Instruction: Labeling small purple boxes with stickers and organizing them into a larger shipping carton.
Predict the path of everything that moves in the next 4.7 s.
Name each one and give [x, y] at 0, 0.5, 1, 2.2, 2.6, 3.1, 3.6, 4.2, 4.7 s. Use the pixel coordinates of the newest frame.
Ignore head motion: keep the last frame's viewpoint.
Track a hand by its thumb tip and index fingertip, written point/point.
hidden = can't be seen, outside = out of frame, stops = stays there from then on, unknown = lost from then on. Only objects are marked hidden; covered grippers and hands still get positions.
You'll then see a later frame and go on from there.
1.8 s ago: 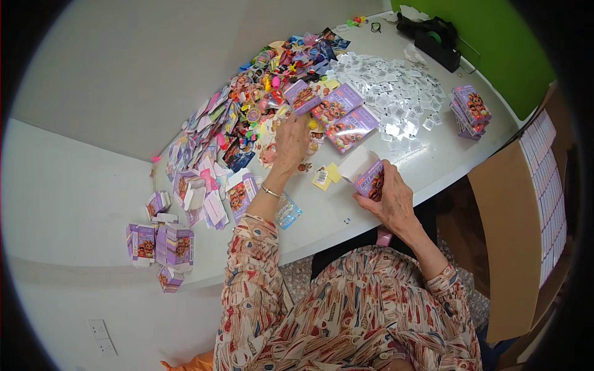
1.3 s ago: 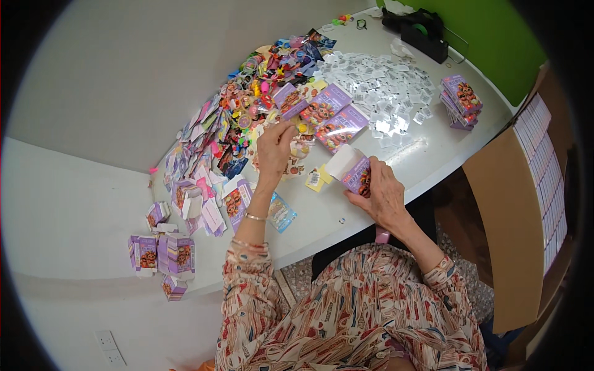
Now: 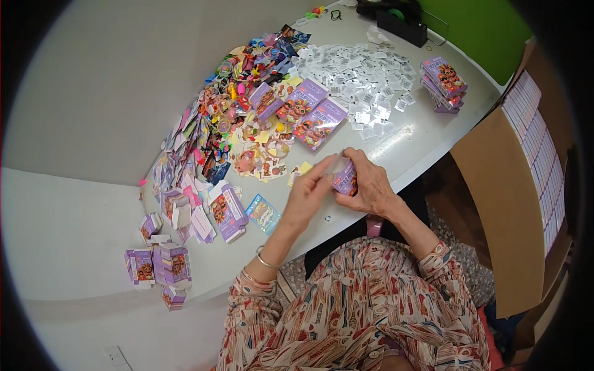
small purple cartoon box: [345, 178] [348, 176] [350, 176] [419, 122] stops
small purple cartoon box: [320, 124] [320, 124] [320, 124] [352, 160] [368, 158] [355, 170] [349, 181] [355, 179] [351, 187]
small barcode packet: [296, 177] [296, 177] [296, 177] [296, 177] [296, 177] [304, 175] [314, 172] hidden hidden
left hand: [334, 179]/[334, 160] [339, 172]/[339, 159] [339, 186]/[341, 164] [349, 184]/[342, 154] [303, 187]/[293, 174] [288, 177]/[287, 172] [312, 174]/[312, 167] [299, 191]/[292, 184] [332, 192]/[334, 183]
right hand: [340, 193]/[347, 149] [341, 193]/[351, 149] [342, 192]/[352, 147] [345, 167]/[354, 137] [368, 177]/[380, 136] [364, 191]/[364, 150] [355, 203]/[355, 161] [360, 202]/[362, 161] [356, 207]/[356, 168]

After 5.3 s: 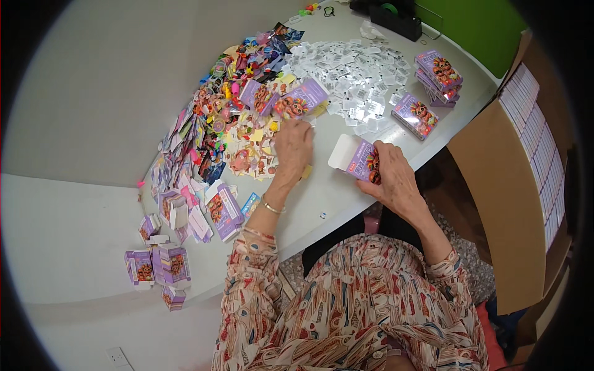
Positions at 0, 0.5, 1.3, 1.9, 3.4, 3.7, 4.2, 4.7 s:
small purple cartoon box: [366, 162] [354, 174] [337, 150] [336, 150] [343, 144] [348, 148] [341, 156] [335, 160]
small purple cartoon box: [301, 99] [311, 109] stops
left hand: [312, 129]/[307, 128] [337, 169]/[343, 169] [303, 138]/[304, 133] [314, 142]/[313, 140] [262, 147]/[262, 143] [282, 144]/[277, 142] [281, 141]/[274, 138] [278, 136]/[277, 128]
right hand: [362, 185]/[375, 146] [354, 192]/[363, 154] [342, 170]/[352, 143] [339, 168]/[353, 144] [335, 165]/[349, 127] [337, 167]/[357, 130] [331, 173]/[347, 135] [325, 176]/[342, 137]

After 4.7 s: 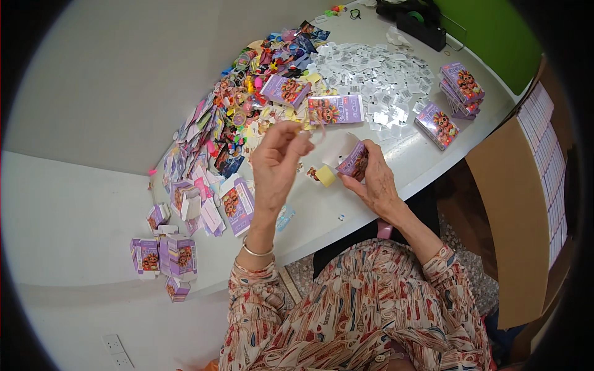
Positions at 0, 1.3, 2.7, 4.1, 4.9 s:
left hand: [303, 135]/[302, 127] [311, 160]/[315, 150] [287, 153]/[277, 137] [336, 167]/[341, 159] [350, 167]/[348, 157]

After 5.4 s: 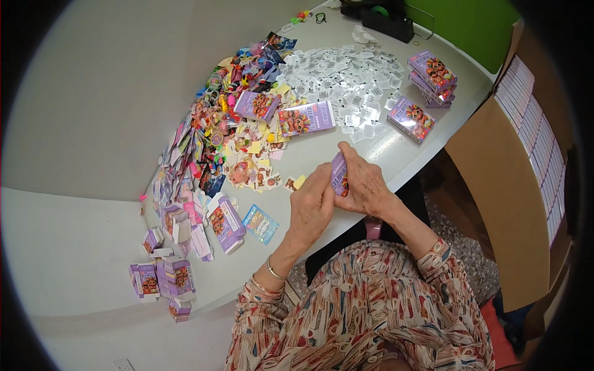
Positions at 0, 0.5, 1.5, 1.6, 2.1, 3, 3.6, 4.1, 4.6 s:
small purple cartoon box: [340, 175] [374, 141] [386, 142] stops
small purple cartoon box: [306, 119] [308, 118] [346, 175] [346, 182] [342, 194] [370, 185] [366, 185] [367, 184] [344, 173]
left hand: [328, 182]/[328, 165] [319, 143]/[304, 113] [309, 191]/[300, 178] [303, 184]/[295, 176] [325, 189]/[324, 178] [305, 131]/[302, 124] [326, 116]/[325, 114] [321, 115]/[319, 114] [291, 135]/[290, 136]
right hand: [332, 192]/[341, 144] [363, 155]/[372, 115] [356, 192]/[357, 149] [361, 199]/[358, 160] [350, 213]/[351, 170] [361, 210]/[376, 161] [361, 209]/[377, 162] [361, 205]/[377, 157] [341, 192]/[358, 150]

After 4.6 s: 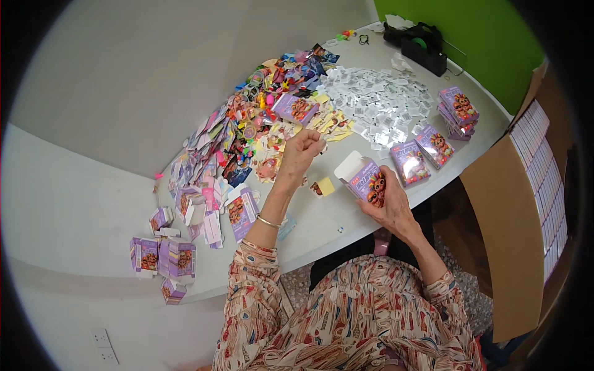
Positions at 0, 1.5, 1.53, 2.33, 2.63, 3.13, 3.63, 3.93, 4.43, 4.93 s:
small purple cartoon box: [368, 184] [352, 187] [354, 188] [350, 190] [350, 190] [355, 189] [353, 189] stops
flattened purple carton: [242, 211] [242, 211] [242, 211] [242, 211] [242, 211] [242, 211] [247, 212] [255, 206] stops
pink patterned card: hidden hidden hidden hidden hidden hidden [225, 180] [261, 154] [311, 151] [339, 167]
left hand: [324, 142]/[323, 143] [237, 175]/[222, 179] [234, 177]/[221, 180] [216, 181]/[211, 181] [224, 179]/[217, 172] [222, 205]/[223, 187] [219, 176]/[217, 175] [243, 145]/[244, 147] [290, 144]/[289, 146] [321, 175]/[317, 169]
right hand: [361, 203]/[382, 167] [346, 202]/[362, 167] [346, 202]/[363, 166] [341, 205]/[361, 168] [341, 204]/[361, 168] [342, 203]/[362, 168] [343, 202]/[362, 167] [345, 202]/[363, 167] [340, 205]/[358, 168] [339, 205]/[361, 172]

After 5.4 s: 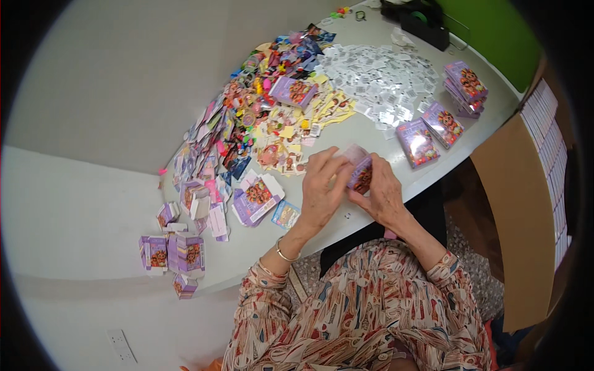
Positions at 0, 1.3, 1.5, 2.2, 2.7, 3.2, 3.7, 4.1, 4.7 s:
pink toy in clear wrapper: [269, 155] [278, 154] [276, 161] [277, 157] [271, 159] [324, 154] hidden hidden hidden
left hand: [347, 168]/[344, 158] [273, 156]/[270, 149] [261, 149]/[260, 147] [270, 157]/[269, 155] [261, 155]/[264, 157] [310, 156]/[313, 154] [337, 169]/[335, 161] [291, 139]/[288, 137] [302, 139]/[299, 134]

